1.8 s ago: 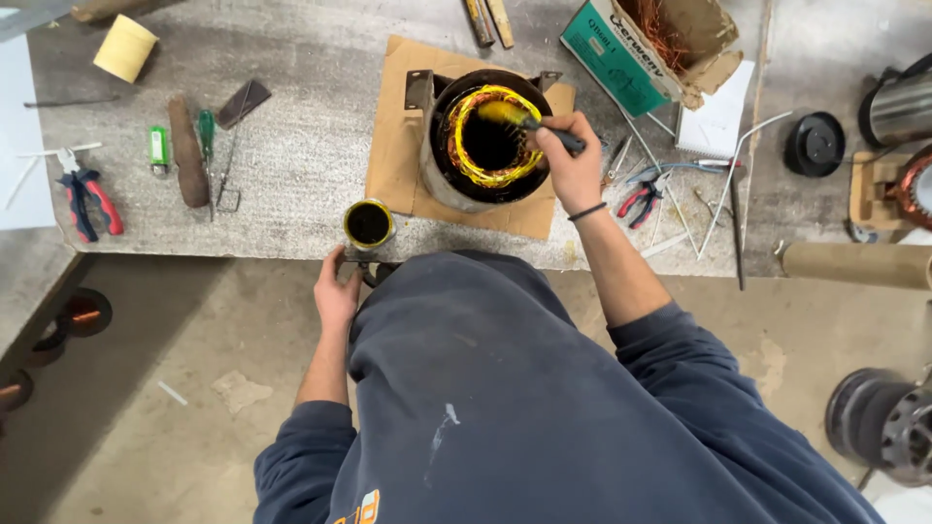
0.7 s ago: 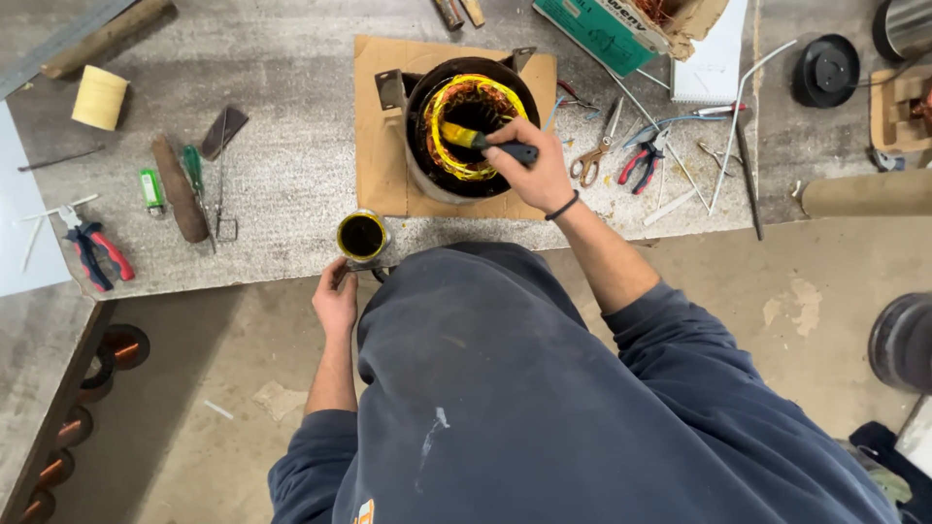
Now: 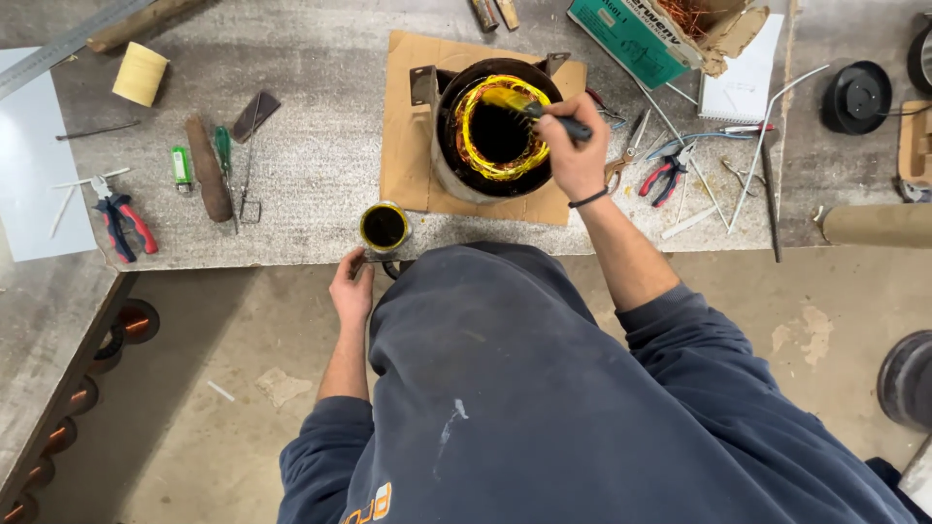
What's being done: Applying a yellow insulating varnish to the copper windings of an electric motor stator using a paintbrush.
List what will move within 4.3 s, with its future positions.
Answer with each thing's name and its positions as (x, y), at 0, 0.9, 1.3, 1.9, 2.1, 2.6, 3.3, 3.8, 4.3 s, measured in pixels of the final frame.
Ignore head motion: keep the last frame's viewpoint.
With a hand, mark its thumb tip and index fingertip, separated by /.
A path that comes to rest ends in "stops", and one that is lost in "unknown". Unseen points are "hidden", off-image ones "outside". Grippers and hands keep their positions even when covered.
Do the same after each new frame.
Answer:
paintbrush with black handle: (537, 112) (522, 137) (527, 73) (543, 83) (577, 90) (608, 125) (574, 192) (563, 196) (582, 170)
left hand: (369, 265)/(360, 249) (365, 262)/(359, 250) (364, 261)/(359, 250) (357, 251)/(357, 248) (356, 248)/(356, 244) (357, 248)/(357, 244) (396, 268)/(387, 263) (434, 278)/(424, 270) (429, 270)/(421, 264)
right hand: (541, 129)/(543, 126) (531, 138)/(528, 133) (537, 63)/(536, 61) (553, 66)/(574, 78) (573, 57)/(593, 71) (626, 94)/(630, 116) (586, 199)/(590, 204) (575, 201)/(580, 198) (570, 170)/(586, 171)

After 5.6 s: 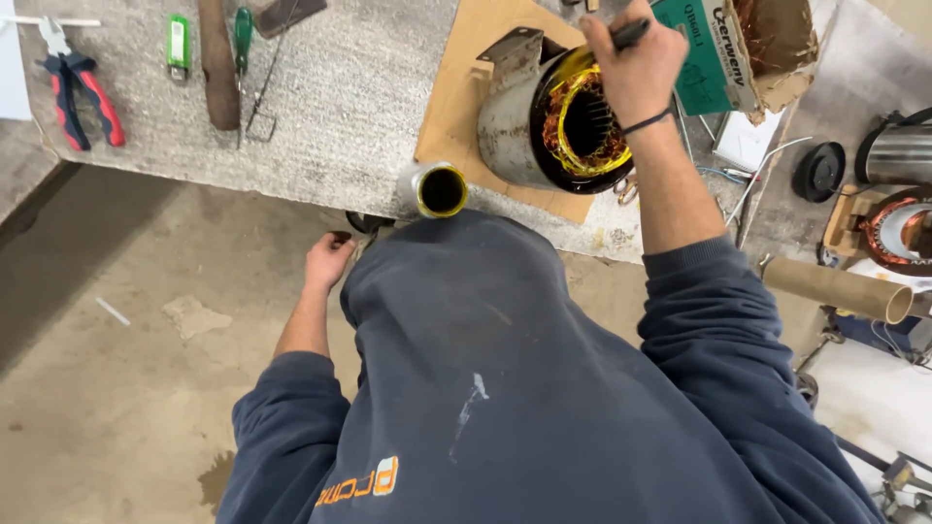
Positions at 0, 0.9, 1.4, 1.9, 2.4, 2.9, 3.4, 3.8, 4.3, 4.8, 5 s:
paintbrush with black handle: (617, 39) (680, 63) (412, 46) (346, 237) (392, 159) (391, 118) (380, 114) (372, 84) (384, 70) (375, 95) (369, 120)
left hand: (352, 242)/(344, 237) (309, 269)/(302, 260) (315, 335)/(306, 330) (268, 383)/(255, 384) outside outside (257, 428)/(237, 446) (226, 423)/(201, 432) (229, 403)/(207, 412) (231, 407)/(209, 417) (168, 466)/(138, 487)
right hand: (587, 19)/(616, 43) (778, 72)/(765, 58) (403, 16)/outside (347, 248)/(329, 225) (388, 167)/(384, 143) (392, 120)/(394, 97) (380, 112)/(380, 90) (370, 91)/(369, 76) (382, 63)/(380, 50) (378, 92)/(377, 74) (373, 118)/(376, 100)

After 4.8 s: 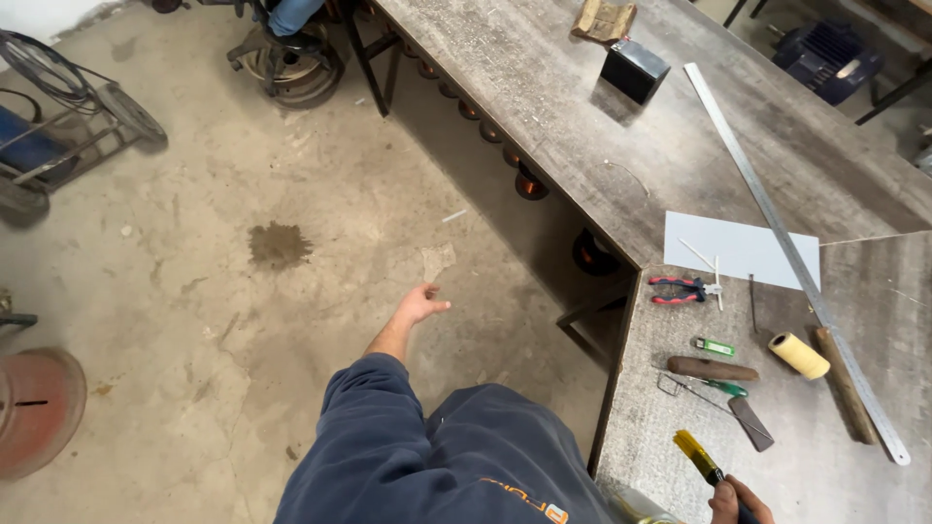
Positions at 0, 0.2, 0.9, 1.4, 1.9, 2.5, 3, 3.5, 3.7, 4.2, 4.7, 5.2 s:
paintbrush with black handle: (714, 475) (706, 469) (713, 480) (719, 483) (719, 488) (714, 488) (710, 486) (716, 490) (716, 494) (715, 497) (726, 503) outside
left hand: (451, 305)/(439, 285) (438, 263)/(423, 240) (419, 115)/(413, 98) (403, 150)/(368, 67) (412, 154)/(390, 61) (434, 215)/(475, 171) (442, 261)/(488, 254) (467, 280)/(509, 280) (463, 264)/(506, 264) (479, 182)/(498, 177) (565, 320)/(569, 304) (603, 490)/(660, 458)
right hand: (723, 479)/(727, 478) (715, 475)/(719, 477) (725, 484)/(728, 484) (731, 487)/(733, 486) (732, 492)/(735, 492) (727, 491)/(728, 491) (721, 490)/(724, 490) (728, 498)/(730, 499) (728, 499)/(732, 504) (722, 495)/(727, 502) (727, 509)/(732, 510) outside

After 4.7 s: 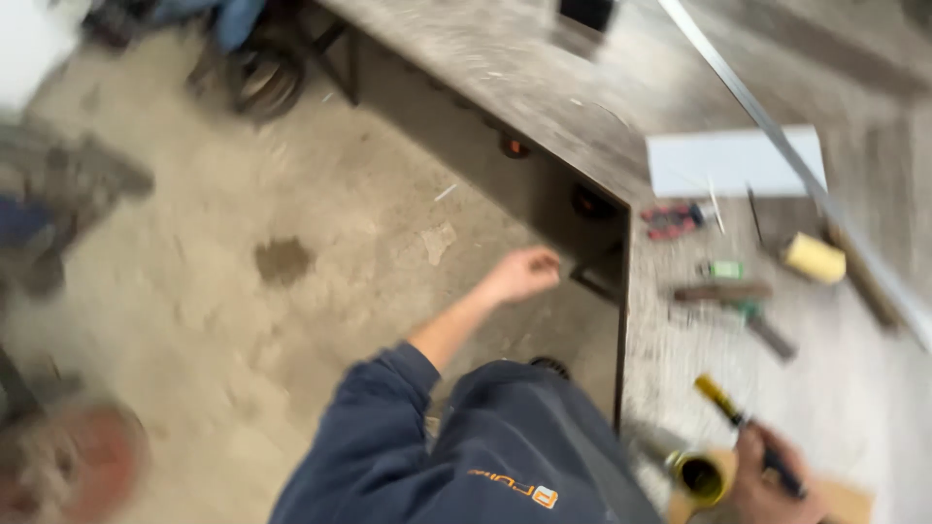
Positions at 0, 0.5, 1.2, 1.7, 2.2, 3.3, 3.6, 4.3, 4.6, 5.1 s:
paintbrush with black handle: (746, 428) outside outside (731, 503) (734, 512) outside outside outside outside outside
open metal varnish can: (681, 466) (681, 466) (685, 467) (704, 456) (715, 468) outside (720, 461) (674, 386) stops
left hand: (555, 278)/(557, 261) (624, 438)/(677, 394) (658, 470)/(720, 461) (674, 462)/(738, 455) (682, 468)/(749, 470) outside (697, 484)/(748, 446) (660, 413)/(694, 366) (656, 407)/(696, 364) (657, 404)/(702, 372)
right hand: (747, 434)/(754, 434) outside (708, 521)/outside (718, 498)/(743, 501) (725, 514)/(750, 517) outside outside outside outside outside

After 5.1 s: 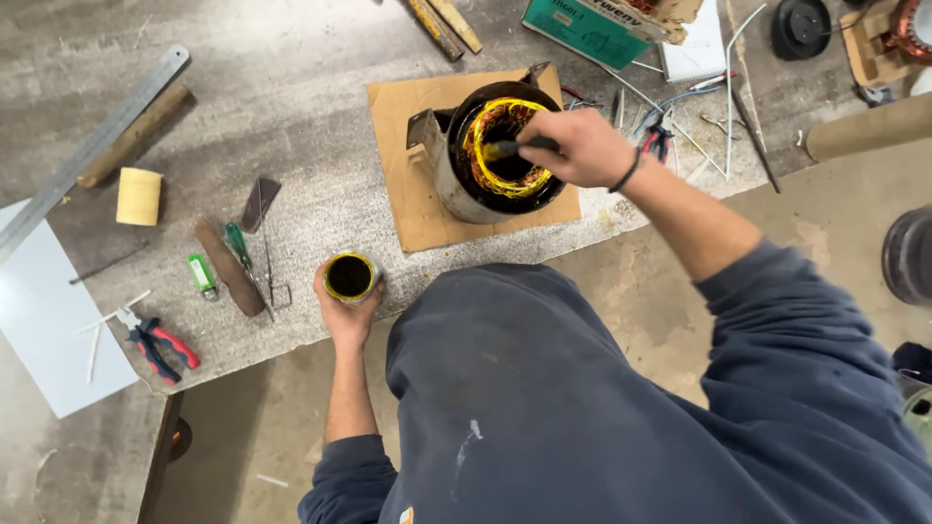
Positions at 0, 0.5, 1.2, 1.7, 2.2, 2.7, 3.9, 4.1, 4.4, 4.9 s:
paintbrush with black handle: (518, 147) (528, 156) (527, 152) (519, 140) (511, 129) (529, 110) (371, 340) (365, 355) (353, 349) (350, 350)
open metal varnish can: (352, 278) (349, 278) (349, 270) (348, 267) (349, 272) (349, 280) (362, 331) (352, 346) (347, 342) (345, 366)
left hand: (380, 286)/(328, 262) (377, 290)/(327, 260) (377, 283)/(330, 251) (377, 283)/(327, 253) (380, 285)/(327, 258) (380, 292)/(326, 270) (385, 344)/(325, 330) (378, 356)/(315, 349) (374, 352)/(310, 343) (370, 368)/(308, 372)
right hand: (528, 153)/(531, 140) (533, 159)/(539, 148) (525, 132)/(536, 121) (510, 133)/(524, 118) (515, 142)/(522, 134) (532, 104)/(551, 101) (377, 349)/(376, 334) (366, 362)/(358, 348) (364, 351)/(350, 338) (393, 320)/(385, 315)

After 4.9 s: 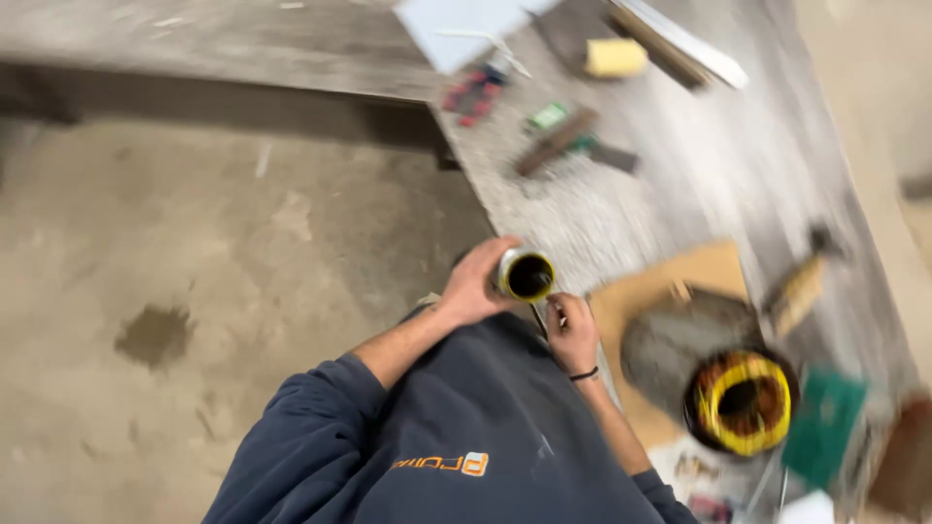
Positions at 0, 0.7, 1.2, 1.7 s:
paintbrush with black handle: (542, 278) (309, 234) (193, 209) hidden
open metal varnish can: (524, 275) (296, 249) (194, 222) (43, 339)
left hand: (522, 297)/(516, 243) (327, 267)/(262, 237) (220, 225)/(167, 221) (68, 332)/(19, 342)
right hand: (549, 303)/(553, 294) (491, 232)/(481, 218) (334, 162)/(332, 152) (47, 126)/(56, 118)

